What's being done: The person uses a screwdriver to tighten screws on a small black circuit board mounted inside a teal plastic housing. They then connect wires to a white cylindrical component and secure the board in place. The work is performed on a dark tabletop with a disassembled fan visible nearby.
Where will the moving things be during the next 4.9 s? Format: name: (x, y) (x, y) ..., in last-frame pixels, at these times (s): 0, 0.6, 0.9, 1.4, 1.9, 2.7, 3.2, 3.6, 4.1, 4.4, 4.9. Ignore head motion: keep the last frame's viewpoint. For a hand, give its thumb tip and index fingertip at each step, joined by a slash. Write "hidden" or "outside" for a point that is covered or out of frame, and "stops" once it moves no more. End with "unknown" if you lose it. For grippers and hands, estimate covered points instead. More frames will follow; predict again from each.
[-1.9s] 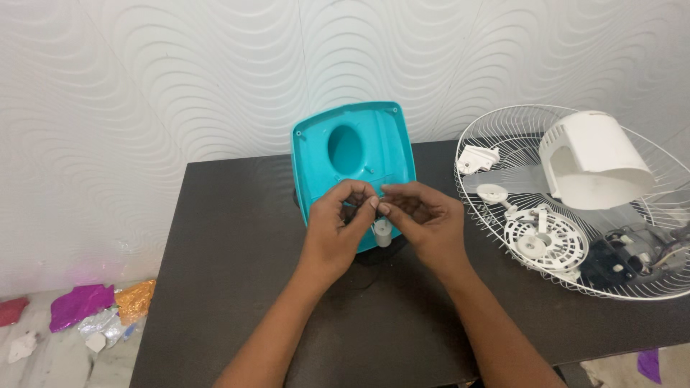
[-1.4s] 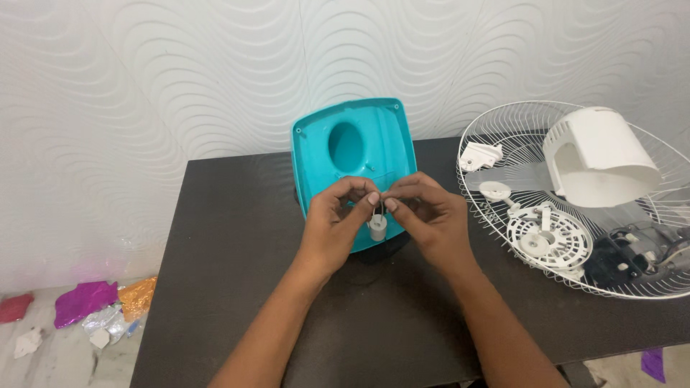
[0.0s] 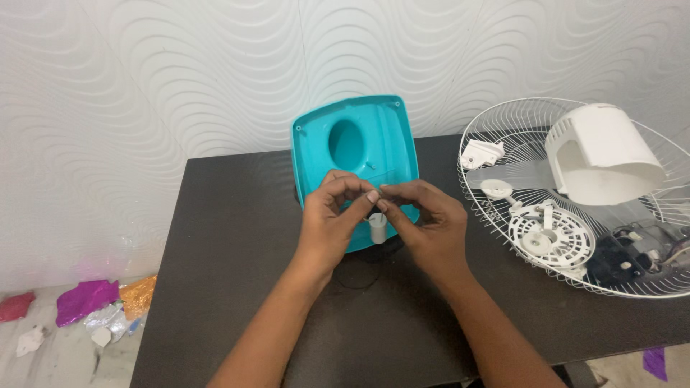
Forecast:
thin black wire: (354, 287) (350, 266) (361, 285) hidden hidden hidden hidden (381, 246) stops
left hand: (376, 194)/(378, 195) (377, 204)/(382, 197) (376, 203)/(379, 199) (383, 210)/(392, 177) (381, 210)/(386, 183) (375, 217)/(382, 224) (378, 217)/(383, 226) (370, 214)/(375, 206) (367, 215)/(376, 200) (359, 205)/(371, 194) (364, 216)/(377, 199)
right hand: (381, 206)/(382, 190) (384, 208)/(387, 182) (384, 206)/(385, 192) (395, 198)/(399, 193) (394, 202)/(393, 196) (388, 210)/(383, 207) (387, 211)/(388, 206) (390, 208)/(390, 206) (396, 200)/(397, 228) (391, 205)/(395, 193) (386, 208)/(390, 202)

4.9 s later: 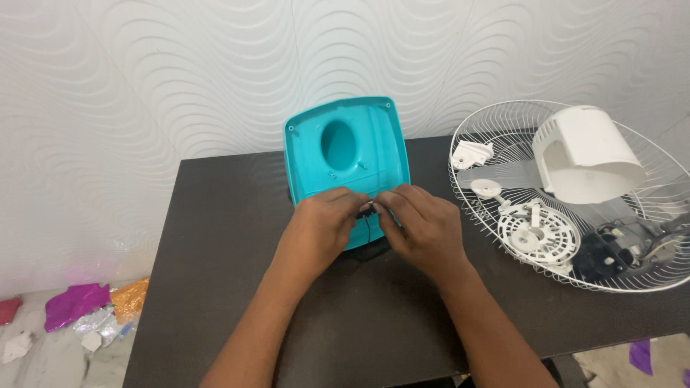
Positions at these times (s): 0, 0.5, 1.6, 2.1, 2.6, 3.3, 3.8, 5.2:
white cylindrical capacitor: hidden hidden (334, 224) (353, 200) (385, 170) (367, 176) (352, 172) (355, 173)
left hand: (357, 214)/(369, 197) (357, 208)/(368, 199) (334, 172)/(348, 167) (328, 168)/(340, 163) (355, 177)/(353, 167) (371, 183)/(364, 155) (355, 173)/(357, 155) (366, 189)/(360, 150)
right hand: (379, 205)/(382, 199) (379, 207)/(381, 207) (328, 270)/(341, 224) (361, 217)/(363, 187) (394, 175)/(393, 154) (374, 181)/(367, 162) (473, 192)/(471, 180) (494, 215)/(498, 212)

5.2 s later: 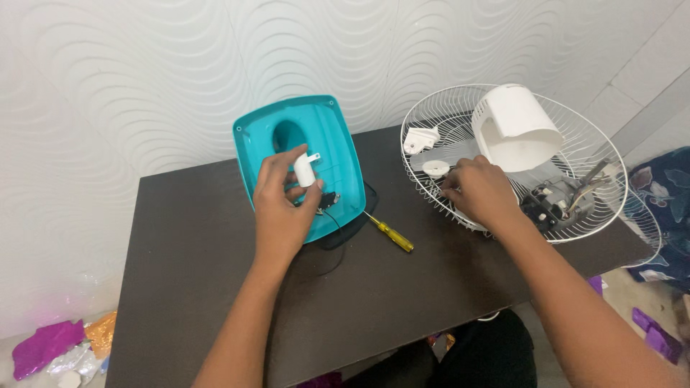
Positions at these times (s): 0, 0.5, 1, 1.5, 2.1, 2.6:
white cylindrical capacitor: (305, 170) (314, 174) (310, 178) stops
left hand: (318, 184)/(306, 147) (320, 193)/(305, 157) (313, 191)/(306, 161) (311, 197)/(298, 165) (316, 194)/(312, 170) (310, 191)/(308, 172)
right hand: (445, 195)/(448, 192) (444, 182)/(451, 181) (340, 166)/(345, 161) (336, 179)/(336, 170) (330, 184)/(332, 178) (329, 175)/(327, 169)

